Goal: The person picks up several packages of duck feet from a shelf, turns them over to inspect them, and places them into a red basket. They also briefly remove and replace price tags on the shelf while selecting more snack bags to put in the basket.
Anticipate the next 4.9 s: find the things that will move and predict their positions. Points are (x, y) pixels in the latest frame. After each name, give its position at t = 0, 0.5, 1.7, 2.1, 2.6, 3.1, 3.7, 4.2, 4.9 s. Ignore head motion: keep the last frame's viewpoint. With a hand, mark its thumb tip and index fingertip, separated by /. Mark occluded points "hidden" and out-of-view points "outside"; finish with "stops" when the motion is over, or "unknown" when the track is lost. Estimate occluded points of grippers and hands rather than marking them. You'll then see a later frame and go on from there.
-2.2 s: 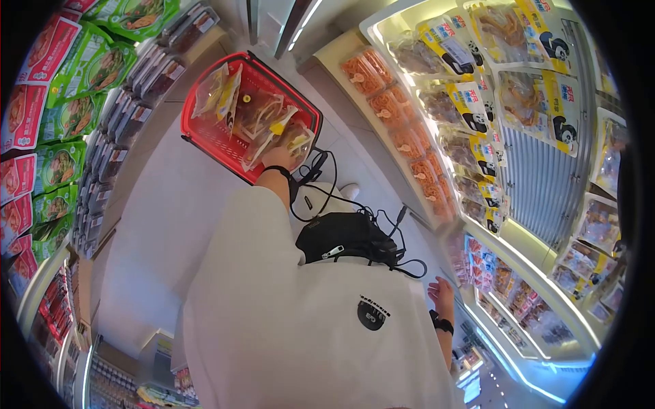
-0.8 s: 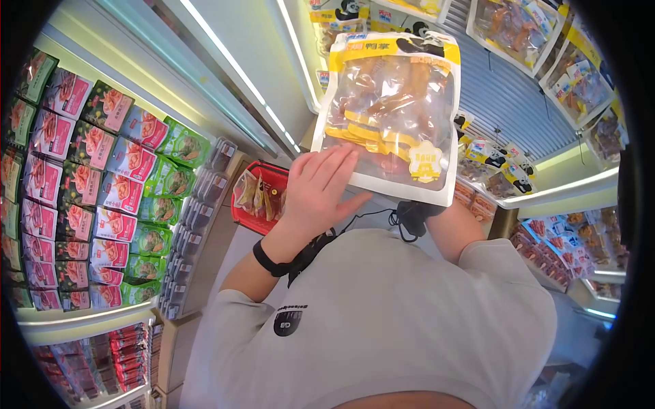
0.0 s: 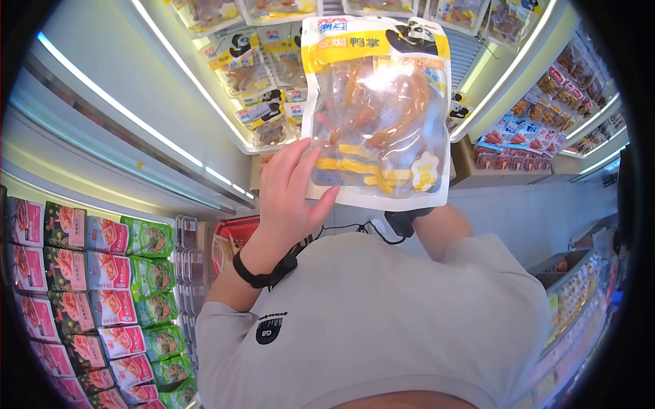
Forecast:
yellow and white panda bag of duck feet: (376, 112) (414, 113) (388, 70) (389, 82) (385, 103) (376, 82) (367, 68) (359, 55) (365, 51)
left hand: (327, 187)/(317, 150) (399, 186)/(409, 142) (396, 77)/(387, 66) (404, 93)/(399, 82) (430, 152)/(429, 133) (394, 151)/(386, 134) (381, 160)/(372, 146) (377, 168)/(367, 155) (377, 173)/(366, 161)
right hand: (365, 130)/(345, 126) (441, 116)/(408, 116) (451, 65)/(432, 57) (435, 83)/(414, 94) (413, 85)/(404, 87) (411, 63)/(404, 68) (397, 48)/(389, 54) (390, 33)/(389, 38) (386, 36)/(393, 18)

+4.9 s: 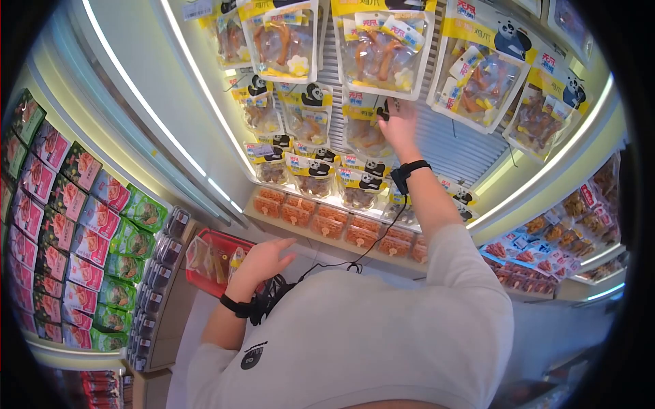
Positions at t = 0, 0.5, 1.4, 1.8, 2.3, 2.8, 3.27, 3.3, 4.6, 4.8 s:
yellow and white panda bag of duck feet: hidden hidden (222, 264) (225, 259) (225, 259) (197, 232) (230, 208) (231, 208) (315, 208) (308, 209)
left hand: (293, 256)/(293, 240) (290, 260)/(289, 245) (214, 278)/(216, 283) (228, 273)/(228, 275) (226, 266)/(228, 268) (192, 245)/(194, 242) (187, 242)/(200, 229) (187, 241)/(200, 228) (256, 230)/(276, 227) (254, 231)/(266, 245)
right hand: (383, 115)/(396, 95) (373, 117)/(382, 93) (404, 305)/(408, 305) (393, 356)/(395, 357) (367, 314)/(376, 314) (267, 249)/(266, 232) (274, 211)/(261, 203) (275, 209)/(264, 199) (349, 199)/(311, 210) (340, 196)/(302, 208)

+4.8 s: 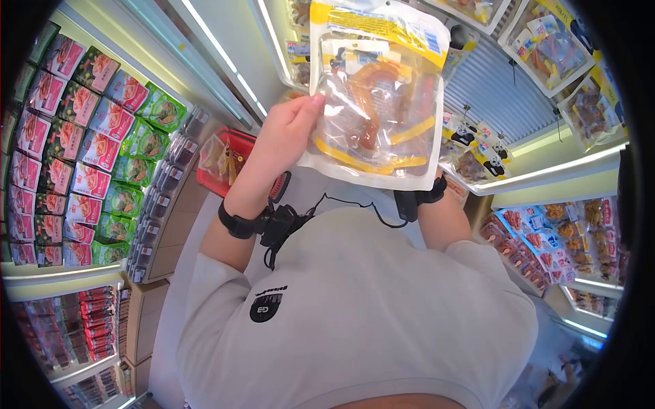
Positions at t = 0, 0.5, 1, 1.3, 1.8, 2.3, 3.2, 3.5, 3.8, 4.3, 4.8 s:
yellow and white panda bag of duck feet: (375, 94) (361, 88) (369, 108) (393, 118) (401, 121) (398, 89) (397, 162) (397, 155) (411, 126) (466, 115) (484, 119)
left hand: (316, 99)/(324, 120) (282, 87)/(305, 94) (302, 113)/(316, 119) (339, 124)/(347, 128) (346, 120)/(359, 126) (340, 93)/(348, 95) (366, 109)/(370, 124) (365, 111)/(368, 127) (372, 92)/(378, 108) (438, 92)/(442, 102) (460, 107)/(463, 115)
right hand: (409, 92)/(366, 93) (401, 87)/(360, 82) (430, 106)/(400, 102) (434, 123)/(416, 119) (455, 125)/(434, 123) (428, 127)/(430, 125) (420, 193)/(415, 174) (425, 195)/(412, 189) (439, 164)/(437, 167) (507, 137)/(501, 133) (522, 137)/(515, 138)

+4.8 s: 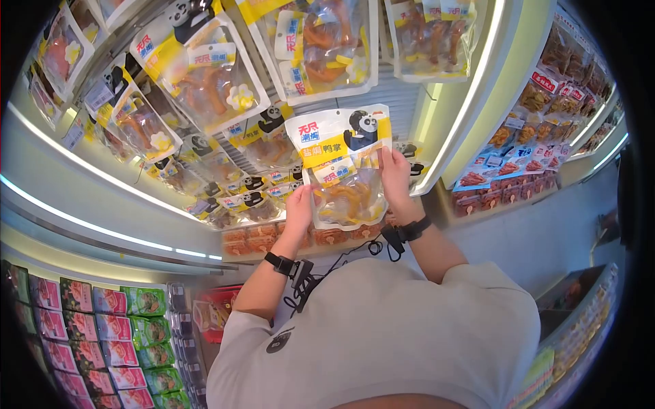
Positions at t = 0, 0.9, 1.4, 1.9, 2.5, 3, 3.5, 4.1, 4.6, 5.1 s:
yellow and white panda bag of duck feet: (343, 167) (346, 154) (344, 157) (343, 135) (341, 122) stops
left hand: (308, 187)/(318, 188) (312, 157)/(312, 154) (309, 155)/(308, 152) (305, 140)/(305, 138) (300, 117)/(299, 117) (300, 140)/(300, 145) (230, 285)/(233, 284) (229, 324)/(233, 323) (239, 318)/(244, 316) (219, 319)/(222, 319)
right hand: (385, 149)/(379, 158) (385, 138)/(381, 147) (380, 137)/(375, 139) (375, 107)/(371, 109) (369, 91)/(370, 96) (378, 104)/(378, 106) (425, 213)/(423, 216) (302, 279)/(313, 279) (305, 314)/(319, 315) (309, 317)/(322, 316)

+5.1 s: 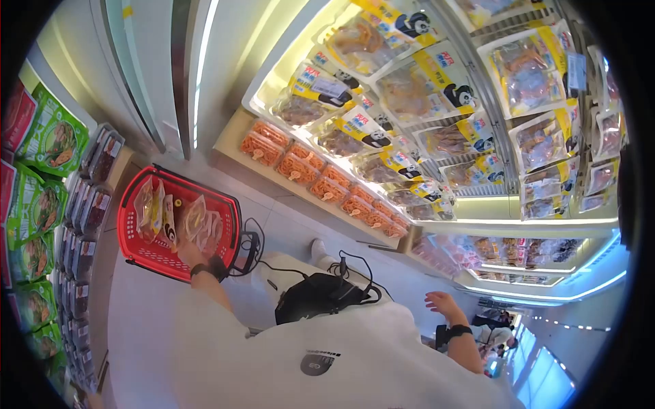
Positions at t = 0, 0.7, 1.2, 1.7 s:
yellow and white clear snack bag: (169, 221) (389, 262) (496, 256) (528, 273)
left hand: (186, 240)/(187, 239) (405, 277)/(407, 266) (499, 306)/(504, 301) (518, 318)/(521, 316)
right hand: (430, 295)/(427, 296) (437, 260)/(424, 261) (495, 264)/(491, 258) (526, 277)/(526, 265)

